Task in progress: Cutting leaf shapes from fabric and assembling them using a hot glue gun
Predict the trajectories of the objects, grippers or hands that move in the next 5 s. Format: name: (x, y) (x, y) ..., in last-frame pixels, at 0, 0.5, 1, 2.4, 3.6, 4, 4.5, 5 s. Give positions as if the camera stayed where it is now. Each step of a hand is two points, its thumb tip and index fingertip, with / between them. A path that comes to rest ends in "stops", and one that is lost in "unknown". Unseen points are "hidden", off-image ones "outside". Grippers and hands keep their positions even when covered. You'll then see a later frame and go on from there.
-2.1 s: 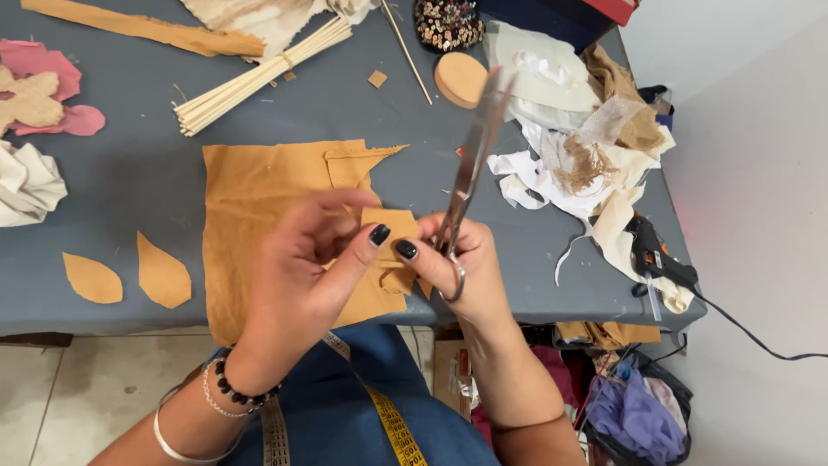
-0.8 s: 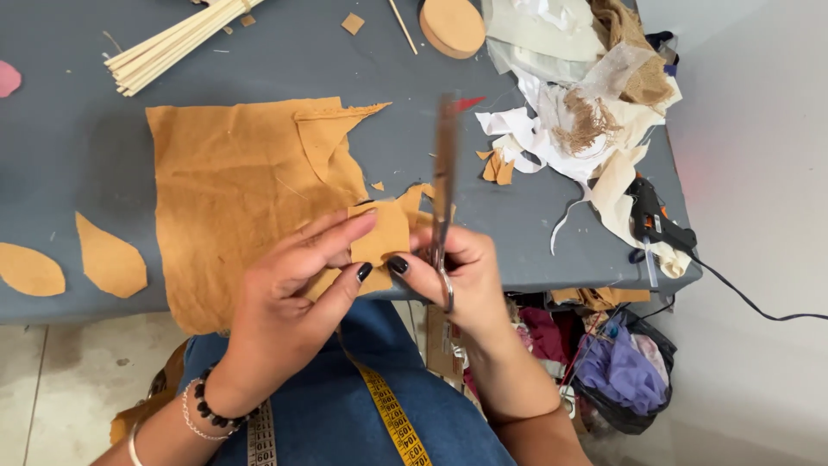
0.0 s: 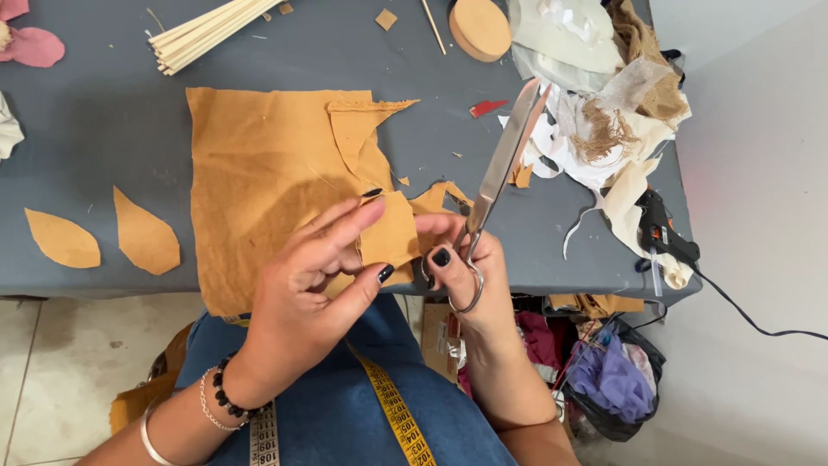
large metal scissors: (484, 207) (478, 213) (500, 241) (507, 230) (444, 299) (440, 310) (441, 306) (440, 302)
small ochre fabric piece: (389, 230) (404, 252) (408, 288) (391, 278) (436, 251) (430, 271) (425, 257) (425, 253)
left hand: (379, 267)/(377, 201) (398, 290)/(399, 235) (382, 290)/(395, 326) (390, 284)/(398, 272) (438, 226)/(445, 209) (434, 234)/(450, 209) (419, 231)/(433, 200) (419, 235)/(429, 206)
right hand: (429, 255)/(413, 229) (408, 267)/(410, 263) (422, 289)/(419, 285) (423, 268)/(422, 264) (452, 375)/(422, 344) (457, 380)/(419, 354) (460, 378)/(421, 357) (455, 368)/(428, 354)

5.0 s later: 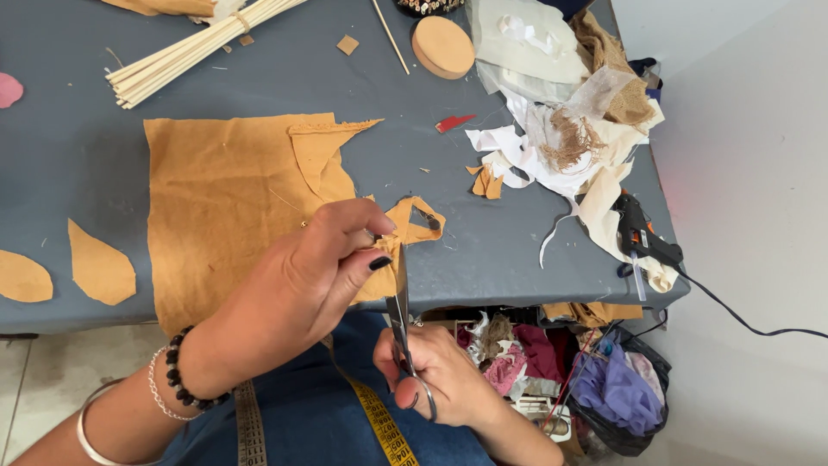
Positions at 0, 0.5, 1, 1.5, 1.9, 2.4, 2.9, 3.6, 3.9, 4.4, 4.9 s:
large metal scissors: (401, 324) (398, 323) (404, 328) (504, 305) (475, 282) (493, 284) (512, 312) (419, 352) (418, 349) (420, 360) (422, 372)
small ochre fabric piece: (379, 274) (379, 273) (369, 276) (379, 297) (372, 312) (370, 328) (381, 325) (394, 309) (393, 304) (384, 327) (391, 322)
left hand: (373, 256)/(380, 227) (370, 257)/(379, 227) (379, 280)/(370, 245) (385, 300)/(386, 284) (381, 312)/(359, 297) (368, 317)/(397, 323) (393, 328)/(419, 324) (394, 307)/(435, 298) (391, 311)/(432, 291) (396, 320)/(418, 316) (392, 325)/(425, 301)
right hand: (410, 391)/(395, 378) (402, 387)/(398, 378) (409, 397)/(391, 371) (410, 321)/(420, 303) (396, 327)/(404, 317) (407, 317)/(406, 313) (432, 346)/(433, 335) (422, 421)/(411, 397) (419, 419)/(416, 397) (436, 439)/(418, 416) (457, 444)/(423, 435)

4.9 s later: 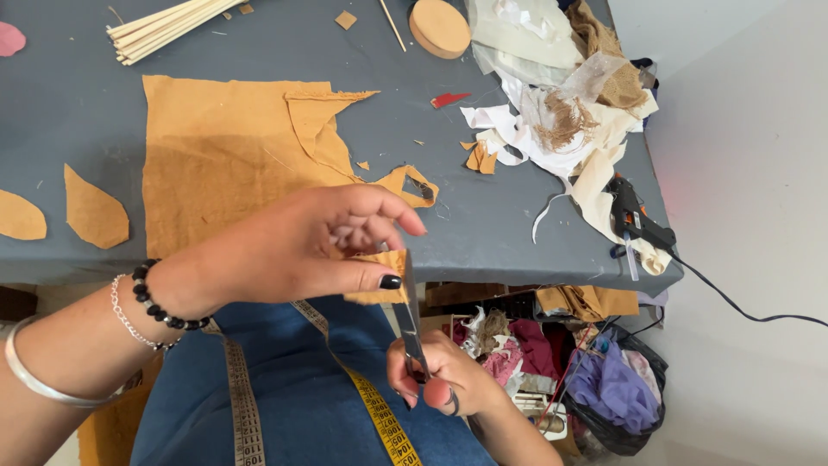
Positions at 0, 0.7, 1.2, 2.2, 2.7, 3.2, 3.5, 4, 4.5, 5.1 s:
large metal scissors: (410, 330) (400, 335) (391, 339) (386, 347) (387, 342) (387, 321) (399, 311) (412, 300) (427, 295) (439, 287)
small ochre fabric piece: (379, 274) (366, 286) (358, 291) (341, 302) (343, 289) (345, 276) (367, 271) (384, 257) (403, 244) (424, 255)
left hand: (380, 276)/(413, 255) (376, 286)/(385, 267) (357, 274)/(363, 277) (346, 298)/(353, 291) (355, 292)/(361, 289) (358, 277)/(352, 257) (379, 269)/(374, 280) (399, 254)/(357, 274) (416, 240)/(394, 262) (433, 237)/(417, 257)
right hand: (442, 392)/(410, 396) (435, 395)/(403, 401) (421, 399)/(395, 402) (419, 405)/(385, 403) (416, 397)/(383, 399) (400, 382)/(380, 368) (405, 376)/(389, 355) (413, 367)/(405, 354) (421, 356)/(420, 349) (443, 342)/(426, 339)

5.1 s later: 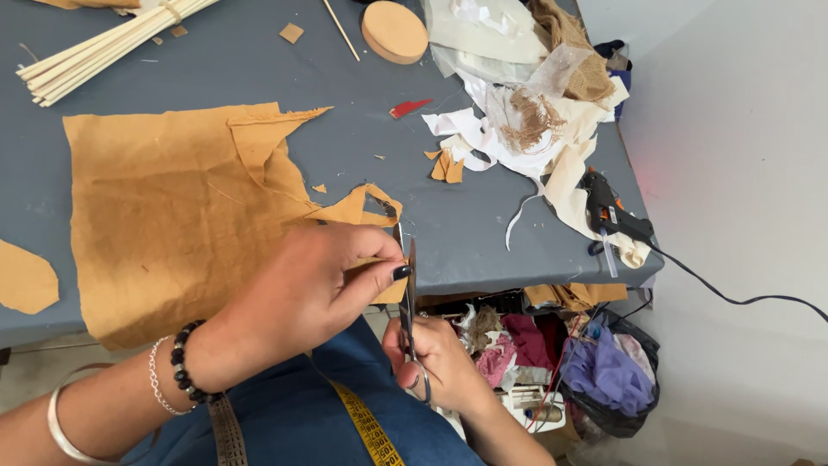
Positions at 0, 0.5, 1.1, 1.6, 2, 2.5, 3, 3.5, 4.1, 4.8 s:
large metal scissors: (408, 311) (410, 304) (399, 301) (402, 299) (400, 302) (396, 299) (399, 297) (435, 301) (392, 349) (304, 340)
small ochre fabric piece: (386, 282) (382, 274) (378, 274) (388, 270) (385, 270) (387, 262) (385, 267) (334, 324) (254, 390) (269, 290)
left hand: (393, 263)/(378, 285) (388, 250)/(386, 265) (380, 255)/(373, 274) (388, 260)/(389, 261) (388, 257)/(385, 267) (385, 254)/(383, 267) (383, 254)/(384, 262) (307, 325)/(322, 307) (226, 411)/(243, 379) (277, 307)/(255, 285)
right hand: (411, 374)/(401, 363) (412, 363)/(402, 359) (405, 361)/(393, 355) (412, 359)/(394, 355) (421, 359)/(391, 357) (400, 357)/(392, 355) (408, 348)/(388, 356) (349, 335)/(353, 324) (313, 410)/(328, 382) (284, 426)/(297, 382)

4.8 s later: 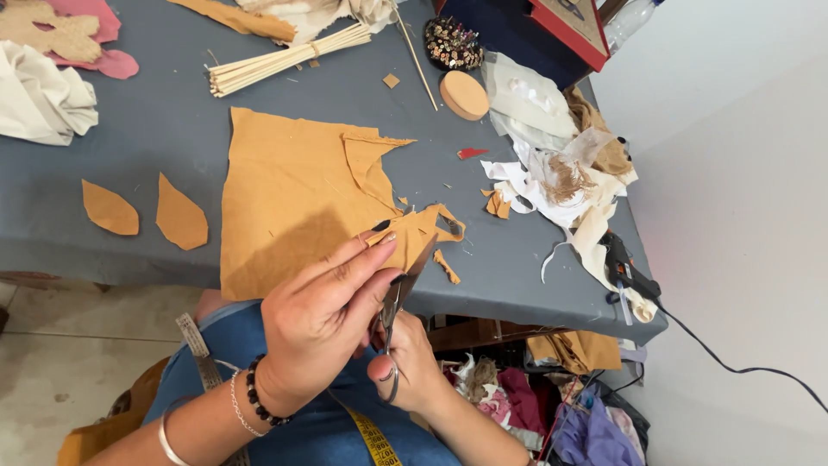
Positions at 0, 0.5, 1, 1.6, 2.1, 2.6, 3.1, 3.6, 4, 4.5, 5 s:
large metal scissors: (393, 308) (394, 307) (398, 312) (400, 322) (402, 319) (402, 314) (404, 308) (461, 293) (455, 301) (493, 293) (477, 294)
small ochre fabric piece: (392, 251) (382, 251) (378, 256) (367, 266) (377, 268) (382, 274) (385, 268) (378, 281) (398, 339) (410, 307) (409, 308)
left hand: (389, 269)/(388, 242) (381, 268)/(382, 234) (365, 272)/(384, 233) (350, 279)/(374, 252) (363, 291)/(388, 254) (369, 295)/(393, 260) (372, 288)/(397, 251) (376, 293)/(401, 277) (390, 346)/(398, 346) (401, 343)/(413, 305) (398, 306)/(401, 291)
right hand: (386, 367)/(368, 354) (388, 366)/(381, 364) (396, 375)/(389, 372) (397, 383)/(396, 382) (408, 379)/(394, 377) (406, 372)/(397, 372) (405, 360)/(395, 374) (450, 346)/(426, 355) (410, 350)/(407, 330) (428, 328)/(428, 322) (417, 323)/(417, 317)

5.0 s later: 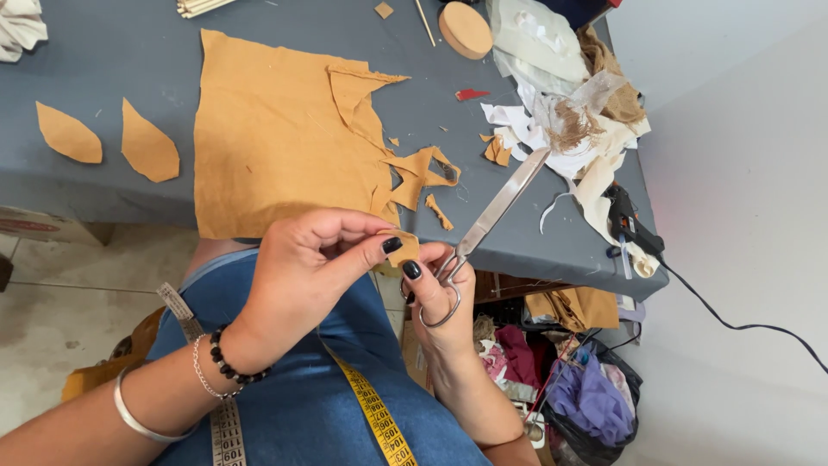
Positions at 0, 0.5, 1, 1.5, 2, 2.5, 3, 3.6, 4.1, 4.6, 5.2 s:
large metal scissors: (474, 237) (414, 261) (402, 260) (401, 257) (401, 254) (411, 259) (415, 255) (427, 247) (441, 229) (439, 230) (426, 224)
small ochre fabric piece: (402, 249) (416, 204) (415, 206) (408, 197) (400, 192) (410, 191) (417, 205) (425, 189) (439, 162) (435, 156) (418, 171)
left hand: (390, 244)/(393, 229) (400, 208)/(396, 204) (401, 207)/(395, 209) (394, 207)/(390, 204) (391, 199)/(386, 196) (399, 195)/(404, 191) (409, 214)/(408, 224) (417, 196)/(408, 207) (426, 166)/(424, 173) (425, 156)/(418, 160) (404, 168)/(401, 178)
right hand: (411, 265)/(412, 260) (424, 323)/(375, 305) (399, 331)/(374, 311) (395, 323)/(382, 317) (387, 319)/(382, 318) (394, 317)/(394, 320) (411, 319)/(399, 312) (421, 300)/(414, 307) (434, 275)/(425, 291) (432, 274)/(422, 292) (429, 275)/(412, 293)

